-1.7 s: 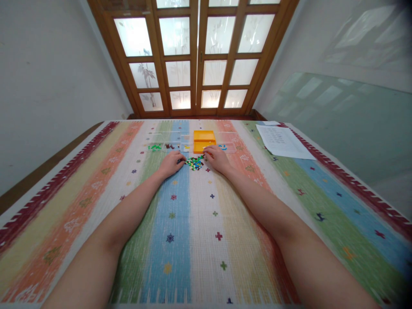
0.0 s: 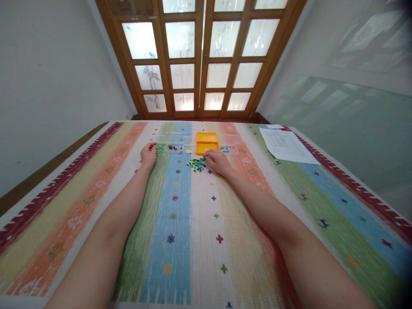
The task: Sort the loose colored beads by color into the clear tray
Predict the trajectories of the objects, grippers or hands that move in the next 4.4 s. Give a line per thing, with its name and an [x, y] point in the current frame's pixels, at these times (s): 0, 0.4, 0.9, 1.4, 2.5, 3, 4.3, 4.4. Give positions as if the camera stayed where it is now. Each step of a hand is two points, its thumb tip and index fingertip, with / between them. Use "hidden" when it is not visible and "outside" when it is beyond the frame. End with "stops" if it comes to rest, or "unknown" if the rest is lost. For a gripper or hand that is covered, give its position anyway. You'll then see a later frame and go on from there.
small dark brown bead: hidden hidden [190, 162] [187, 160] [171, 147] hidden hidden hidden
left hand: [156, 148]/[157, 144] [183, 159]/[186, 158] [188, 164]/[190, 164] [186, 162]/[188, 162] [168, 150]/[171, 147] [162, 149]/[164, 144] [185, 164]/[188, 158] [186, 164]/[190, 158]

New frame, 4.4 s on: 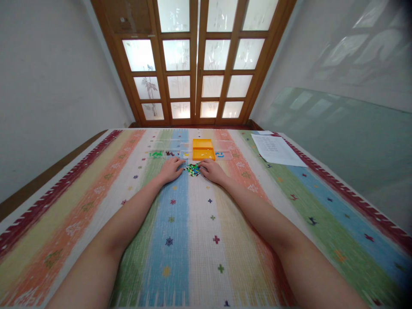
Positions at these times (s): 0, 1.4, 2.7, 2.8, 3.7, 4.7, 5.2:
small white bead: hidden [183, 168] [202, 155] [206, 152] hidden hidden hidden
left hand: [183, 169]/[186, 163] [179, 165]/[181, 166] [179, 164]/[180, 166] [179, 165]/[181, 166] [186, 172]/[186, 173] [174, 157]/[175, 152] [179, 163]/[182, 162]
right hand: [200, 169]/[197, 168] [184, 172]/[180, 170] [203, 157]/[201, 157] [208, 155]/[206, 154] [203, 159]/[199, 159] [201, 160]/[197, 161] [190, 172]/[189, 173]

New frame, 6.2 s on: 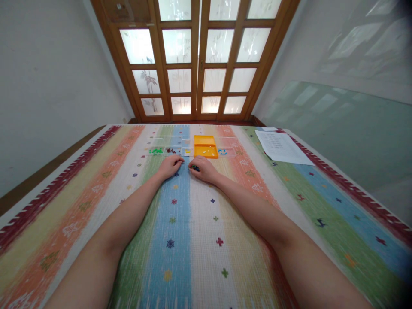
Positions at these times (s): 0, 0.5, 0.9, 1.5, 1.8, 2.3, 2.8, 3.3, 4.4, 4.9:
small white bead: [189, 167] [208, 150] [209, 149] hidden hidden hidden hidden hidden hidden hidden
small dark brown bead: hidden hidden hidden hidden hidden hidden [187, 165] [184, 162] [171, 150] hidden
left hand: [181, 162]/[185, 163] [181, 162]/[185, 163] [182, 163]/[185, 164] [183, 164]/[186, 165] [183, 163]/[186, 164] [183, 163]/[185, 164] [185, 167]/[187, 168] [183, 165]/[184, 164] [168, 155]/[169, 146] [184, 165]/[189, 165]
right hand: [191, 170]/[189, 170] [209, 152]/[208, 152] [211, 152]/[209, 150] [192, 167]/[188, 168] [191, 170]/[185, 170] [189, 170]/[184, 170] [201, 155]/[196, 154] [211, 151]/[206, 149] [204, 156]/[201, 155] [204, 156]/[200, 157]

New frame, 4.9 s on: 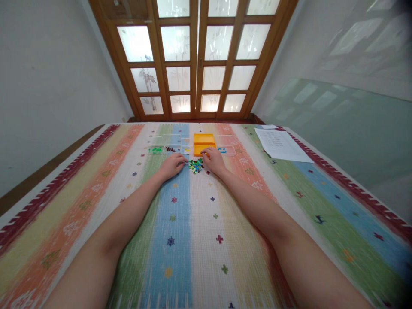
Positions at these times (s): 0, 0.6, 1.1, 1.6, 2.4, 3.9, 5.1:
small dark brown bead: hidden [190, 165] [189, 165] [171, 150] hidden hidden hidden
left hand: [184, 164]/[189, 163] [187, 168]/[191, 169] [187, 168]/[189, 169] [170, 152]/[173, 151] [156, 150]/[158, 146] [167, 152]/[167, 152] [148, 148]/[148, 149]
right hand: [204, 155]/[200, 155] [203, 155]/[200, 156] [203, 155]/[200, 156] [203, 155]/[199, 156] [202, 155]/[199, 157] [191, 168]/[189, 168] [189, 171]/[187, 172]

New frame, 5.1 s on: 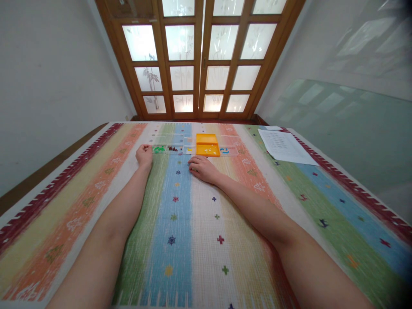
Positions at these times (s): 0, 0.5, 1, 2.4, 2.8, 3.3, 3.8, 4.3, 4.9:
small white bead: hidden hidden hidden hidden hidden hidden hidden [192, 168] [214, 147]
left hand: [150, 147]/[150, 147] [155, 147]/[156, 148] [159, 147]/[159, 148] [162, 148]/[162, 149] [163, 148]/[163, 149] [162, 148]/[163, 149] [162, 148]/[163, 149] [164, 149]/[165, 150] [185, 162]/[187, 163]
right hand: [191, 171]/[189, 171] [200, 160]/[199, 162] [195, 169]/[193, 169] [211, 152]/[210, 152] [214, 150]/[211, 148] [197, 172]/[195, 172] [195, 172]/[191, 173] [193, 170]/[191, 171] [215, 147]/[215, 149]

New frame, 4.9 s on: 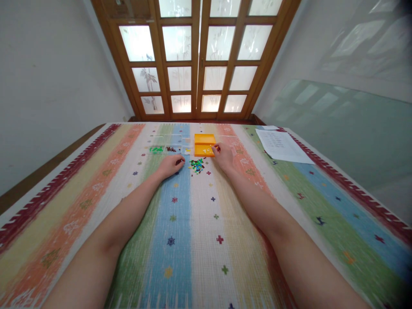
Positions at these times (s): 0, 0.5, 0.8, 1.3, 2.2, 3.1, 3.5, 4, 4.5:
small dark brown bead: hidden [190, 165] [184, 157] hidden hidden hidden hidden hidden hidden
small white bead: hidden hidden hidden hidden [201, 157] [210, 148] hidden hidden hidden
left hand: [184, 163]/[185, 163] [189, 167]/[190, 168] [185, 161]/[185, 161] [182, 152]/[182, 151] [195, 163]/[197, 163] [196, 170]/[206, 169] [192, 165]/[196, 167] [193, 168]/[193, 168] [185, 163]/[190, 163]
right hand: [214, 147]/[213, 149] [203, 153]/[203, 156] [202, 154]/[201, 158] [200, 155]/[200, 159] [202, 154]/[202, 158] [211, 147]/[209, 151] [206, 160]/[203, 160] stops

